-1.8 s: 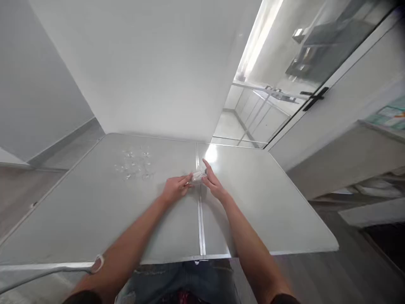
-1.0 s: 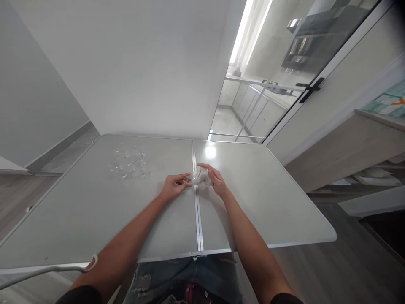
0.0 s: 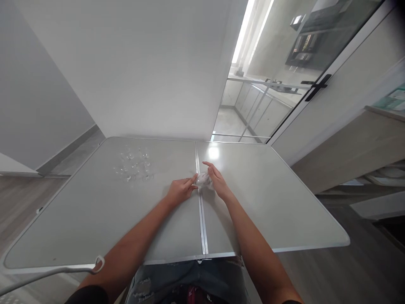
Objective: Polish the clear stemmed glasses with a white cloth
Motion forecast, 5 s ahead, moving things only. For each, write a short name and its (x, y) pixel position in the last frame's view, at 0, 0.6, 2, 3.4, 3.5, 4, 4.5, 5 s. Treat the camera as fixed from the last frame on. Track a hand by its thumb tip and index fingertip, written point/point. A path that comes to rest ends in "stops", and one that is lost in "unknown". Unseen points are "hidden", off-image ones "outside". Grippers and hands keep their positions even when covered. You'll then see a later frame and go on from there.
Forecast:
white cloth: (204, 179) (204, 177) (204, 169) (201, 174) (202, 174) (204, 163) (204, 175) (196, 180)
left hand: (198, 187)/(198, 177) (199, 187)/(198, 176) (202, 186)/(198, 182) (196, 187)/(196, 186) (195, 183)/(195, 183) (194, 178)/(191, 180) (197, 186)/(196, 186) (196, 180)/(190, 182)
right hand: (210, 167)/(203, 163) (214, 167)/(203, 165) (216, 166)/(205, 159) (214, 166)/(205, 174) (214, 167)/(202, 167) (200, 181)/(195, 166) (210, 170)/(202, 170) (202, 171)/(195, 171)

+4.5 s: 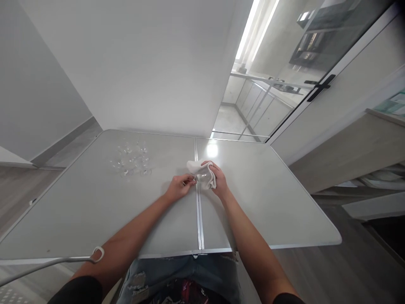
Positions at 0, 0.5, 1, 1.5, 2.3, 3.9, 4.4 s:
white cloth: (202, 171) (195, 177) (195, 185) (194, 185) (192, 186) (195, 186) (200, 190)
clear stemmed glass: (201, 179) (192, 175) (187, 174) (188, 171) (187, 171) (187, 169) (190, 171)
left hand: (195, 182)/(194, 182) (194, 176)/(188, 178) (194, 178)/(185, 168) (188, 173)/(189, 162) (188, 174)/(186, 162) (186, 173)/(186, 162) (187, 178)/(190, 164)
right hand: (209, 166)/(201, 166) (200, 167)/(194, 167) (191, 175)/(190, 179) unknown

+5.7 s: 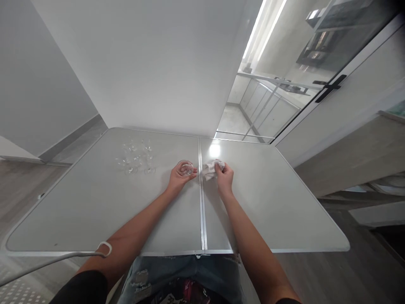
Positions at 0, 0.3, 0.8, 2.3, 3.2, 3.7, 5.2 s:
white cloth: (212, 169) (196, 177) (201, 176) (198, 178) (200, 171) (206, 176) (207, 163)
clear stemmed glass: (187, 170) (183, 171) (185, 175) (177, 169) (185, 165) (202, 180) (194, 172)
left hand: (197, 175)/(192, 166) (195, 174)/(189, 168) (198, 177)/(196, 174) (192, 168)/(190, 167) (195, 171)/(193, 173) (199, 187)/(200, 189) (200, 179)/(195, 165)
right hand: (216, 163)/(214, 161) (203, 170)/(198, 170) (204, 169)/(201, 167) (204, 169)/(200, 170) (205, 173)/(201, 166) (205, 172)/(202, 164) (206, 171)/(202, 163)

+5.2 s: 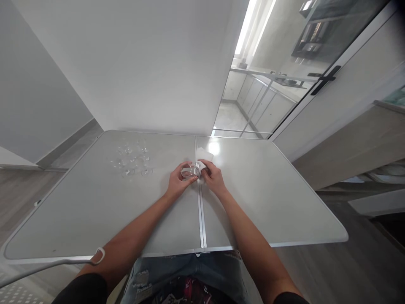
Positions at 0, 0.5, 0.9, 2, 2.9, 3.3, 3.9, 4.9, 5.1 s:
white cloth: (203, 162) (197, 178) (198, 184) (203, 166) (202, 170) (204, 172) (198, 187) (211, 178) (206, 183)
clear stemmed glass: (190, 171) (188, 171) (187, 170) (186, 164) (187, 166) (190, 167) (190, 171) (186, 170) (186, 169)
left hand: (197, 178)/(191, 164) (193, 173)/(190, 165) (191, 171)/(190, 164) (184, 167)/(181, 159) (191, 172)/(187, 160) (193, 174)/(188, 161) (189, 173)/(192, 163) (183, 168)/(182, 158) (188, 171)/(185, 159)
right hand: (203, 170)/(198, 162) (197, 177)/(196, 178) (194, 178)/(195, 180) (205, 165)/(202, 161) (204, 166)/(205, 156) (206, 167)/(205, 157) (195, 179)/(189, 179) (215, 167)/(208, 169) (200, 173)/(199, 168)

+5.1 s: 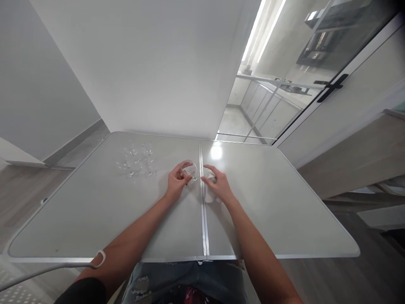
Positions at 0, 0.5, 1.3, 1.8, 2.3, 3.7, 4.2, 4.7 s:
white cloth: (210, 187) (202, 183) (227, 181) (228, 178) (228, 177) (206, 180) (207, 185) (208, 188)
clear stemmed glass: (190, 172) (196, 177) (232, 164) (233, 167) (233, 166) (234, 163) stops
clear stemmed glass: (151, 165) (151, 165) (151, 165) (151, 165) (148, 166) (201, 181) (200, 182) (201, 185)
left hand: (192, 175)/(189, 162) (200, 183)/(196, 166) (149, 169)/(150, 161) (157, 165)/(149, 154) (158, 163)/(137, 155) (204, 190)/(197, 176) (199, 188)/(199, 173) (199, 184)/(198, 189)
right hand: (204, 177)/(203, 172) (199, 182)/(200, 182) (229, 169)/(230, 169) (228, 170)/(230, 170) (229, 169)/(233, 171) (210, 184)/(204, 166) (208, 180)/(203, 162) (211, 173)/(202, 166)

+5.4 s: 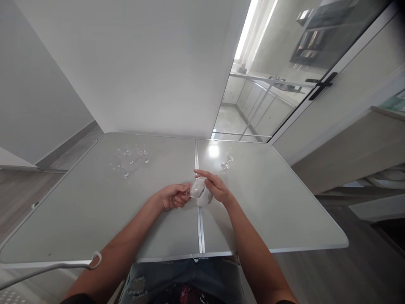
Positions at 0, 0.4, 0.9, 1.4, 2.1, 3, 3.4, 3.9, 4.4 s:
white cloth: (202, 192) (204, 188) (201, 191) (203, 185) (203, 186) (202, 185) (202, 187) (201, 184) (205, 168)
clear stemmed glass: (195, 191) (196, 181) (194, 190) (198, 181) (196, 181) (197, 181) (197, 188) (196, 181) (199, 178)
left hand: (192, 184)/(187, 193) (192, 187)/(194, 174) (191, 183)/(186, 192) (196, 187)/(197, 176) (194, 186)/(194, 174) (193, 186)/(195, 174) (194, 181)/(191, 191) (196, 186)/(197, 179) (197, 181)/(201, 180)
right hand: (205, 180)/(195, 171) (203, 170)/(198, 164) (200, 177)/(192, 172) (207, 167)/(200, 162) (207, 166)/(201, 161) (209, 164)/(203, 161) (207, 170)/(201, 162) (207, 165)/(206, 156) (216, 163)/(211, 158)

